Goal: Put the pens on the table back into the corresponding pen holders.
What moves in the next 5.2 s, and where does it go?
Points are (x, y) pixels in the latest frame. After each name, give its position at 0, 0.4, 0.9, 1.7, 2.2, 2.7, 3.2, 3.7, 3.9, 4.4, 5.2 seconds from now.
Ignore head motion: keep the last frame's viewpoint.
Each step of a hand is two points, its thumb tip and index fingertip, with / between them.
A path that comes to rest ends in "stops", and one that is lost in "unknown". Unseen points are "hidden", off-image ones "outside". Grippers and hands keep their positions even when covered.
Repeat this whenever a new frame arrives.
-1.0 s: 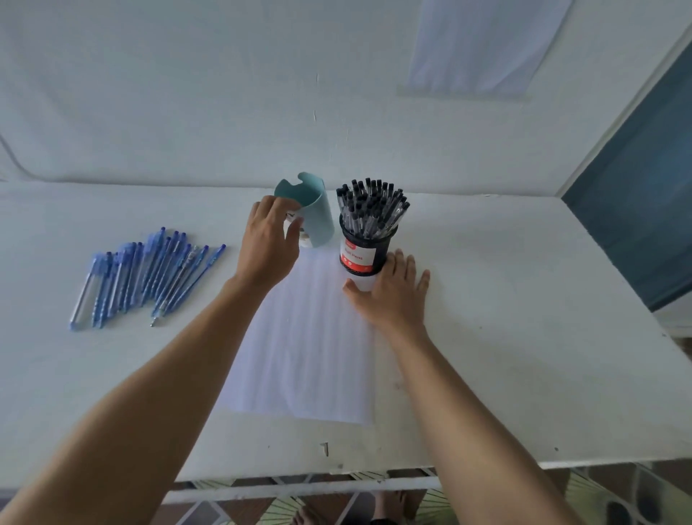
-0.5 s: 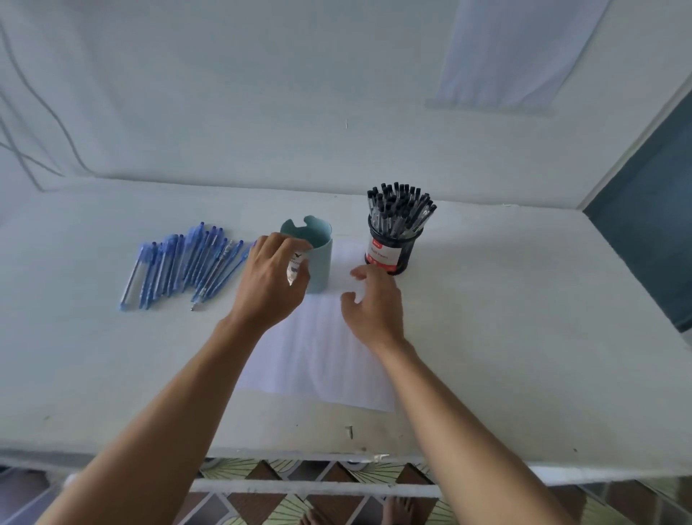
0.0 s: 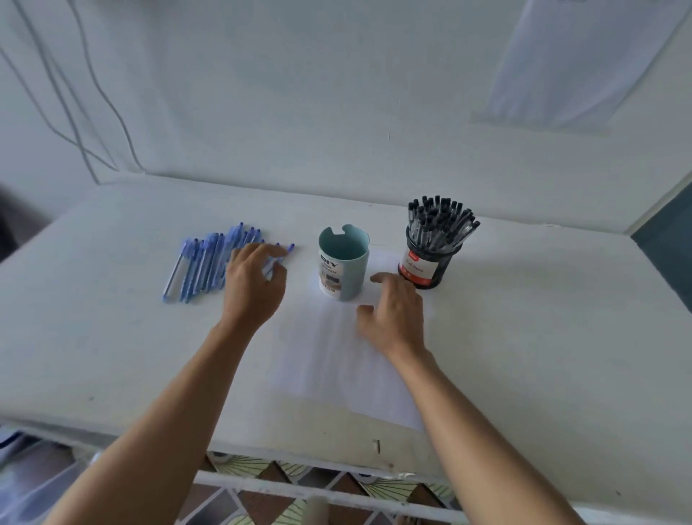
bunch of blue pens: (199, 266) (199, 266) (195, 262) (171, 250) (156, 221) (161, 235) (212, 237) (251, 195) (274, 174) (323, 193) (340, 241)
bunch of blue pens: (257, 249) (257, 249) (250, 255) (250, 240) (237, 204) (246, 231) (271, 221) (328, 187) (380, 181) (401, 192) (391, 184)
single blue pen: hidden hidden hidden (201, 247) (201, 247) (201, 247) (222, 252) hidden hidden hidden hidden
left hand: (275, 266)/(283, 254) (220, 251)/(179, 249) (225, 246)/(170, 239) (176, 264)/(167, 257) (168, 222)/(157, 228) (180, 232)/(171, 246) (215, 247)/(206, 256) (268, 202)/(269, 200) (297, 170)/(293, 178) (347, 198)/(335, 200) (314, 184)/(345, 194)
right hand: (367, 306)/(372, 283) (261, 295)/(258, 281) (223, 267)/(272, 241) (250, 258)/(267, 235) (231, 217)/(231, 216) (228, 231)/(237, 234) (256, 227)/(257, 230) (304, 182)/(307, 187) (355, 179)/(359, 186) (374, 187)/(379, 194) (370, 167)/(368, 188)

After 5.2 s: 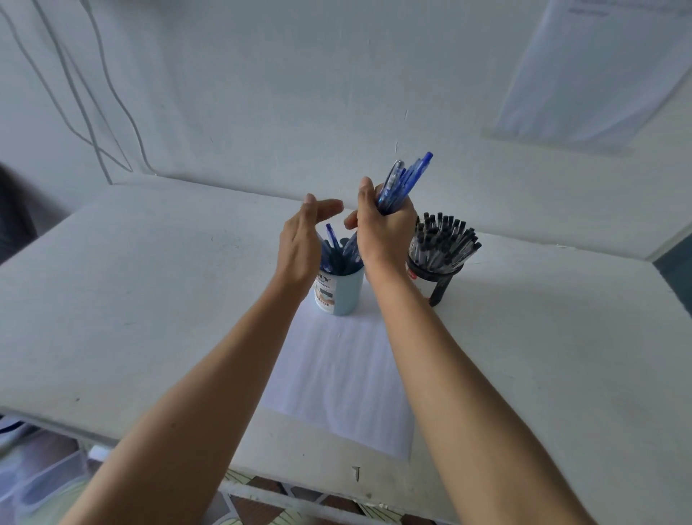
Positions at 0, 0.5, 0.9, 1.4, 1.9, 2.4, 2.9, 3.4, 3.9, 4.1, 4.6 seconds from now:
light blue pen holder: (338, 284) (338, 284) (338, 284) (338, 278) (371, 248) (388, 240) stops
black holder with black pens: (436, 271) (436, 271) (436, 271) (436, 271) (436, 271) (436, 271) (430, 271) (349, 260) (334, 245) stops
bunch of blue pens: (388, 200) (345, 225) (342, 242) hidden hidden hidden hidden hidden hidden hidden hidden
left hand: (308, 197)/(342, 208) (283, 224)/(322, 228) (307, 239)/(338, 239) (355, 289)/(335, 251) (384, 256)/(350, 224) (389, 255)/(367, 217) (310, 278)/(295, 253) (311, 279)/(296, 253) (309, 280)/(293, 255) (314, 276)/(299, 242) (352, 261)/(324, 236)
right hand: (367, 182)/(364, 204) (322, 217)/(347, 242) (339, 219)/(339, 213) (372, 247)/(375, 230) (455, 292)/(473, 274) (454, 300)/(471, 284) (408, 272)/(450, 251) (333, 269)/(370, 251) (316, 249)/(354, 226) (357, 266)/(366, 252) (366, 254)/(397, 241)

